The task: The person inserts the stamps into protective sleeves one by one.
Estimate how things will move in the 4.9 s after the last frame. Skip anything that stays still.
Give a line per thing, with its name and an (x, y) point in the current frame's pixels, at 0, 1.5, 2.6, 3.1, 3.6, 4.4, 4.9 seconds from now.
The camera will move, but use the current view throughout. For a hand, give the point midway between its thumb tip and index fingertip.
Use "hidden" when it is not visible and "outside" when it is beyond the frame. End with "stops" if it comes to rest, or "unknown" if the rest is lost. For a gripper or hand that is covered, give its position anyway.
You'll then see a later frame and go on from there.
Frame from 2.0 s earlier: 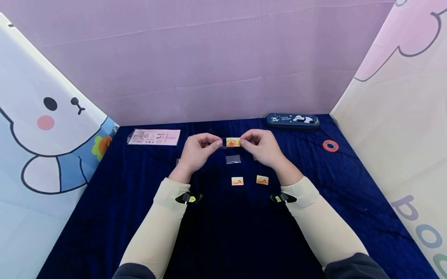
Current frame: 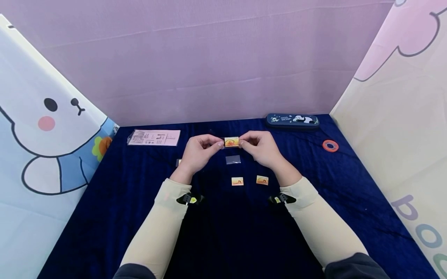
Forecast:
yellow-orange postage stamp: (232, 143) (217, 143) (211, 157) (211, 158) hidden hidden (210, 161)
clear protective stamp sleeve: (230, 143) (216, 143) (210, 157) (211, 158) hidden hidden (209, 161)
clear protective stamp sleeve: (233, 160) (233, 160) (233, 160) (233, 160) (233, 160) (232, 161) (229, 151)
left hand: (221, 143) (209, 143) (204, 156) (208, 156) (220, 156) (229, 162) (224, 148)
right hand: (237, 143) (242, 152) (242, 177) (239, 179) (239, 181) (243, 181) (244, 181)

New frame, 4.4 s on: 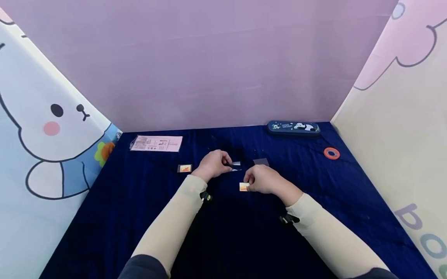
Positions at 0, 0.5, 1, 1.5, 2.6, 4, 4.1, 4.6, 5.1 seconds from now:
yellow-orange postage stamp: (245, 187) (244, 186) (239, 158) (238, 142) (238, 137) stops
clear protective stamp sleeve: (234, 166) (232, 156) (219, 142) (216, 140) (220, 140) (225, 143) stops
left hand: (230, 167) (226, 154) (217, 141) (213, 140) (217, 141) (222, 145) stops
right hand: (245, 187) (245, 187) (239, 159) (238, 143) (241, 136) stops

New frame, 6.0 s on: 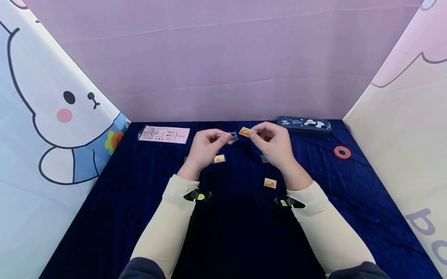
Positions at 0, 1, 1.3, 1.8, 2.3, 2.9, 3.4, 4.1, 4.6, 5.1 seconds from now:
right hand: (249, 133) (245, 136) (246, 136) (245, 138) (244, 140) stops

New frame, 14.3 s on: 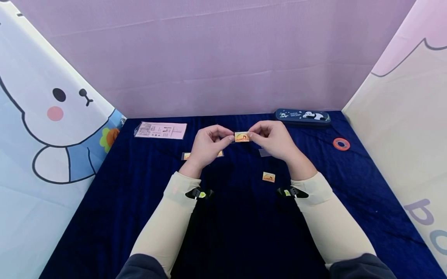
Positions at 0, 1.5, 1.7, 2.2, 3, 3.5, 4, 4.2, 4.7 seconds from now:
right hand: (247, 134) (247, 134) (246, 134) (245, 135) (246, 135) (246, 135) (247, 133) (249, 132) (259, 141)

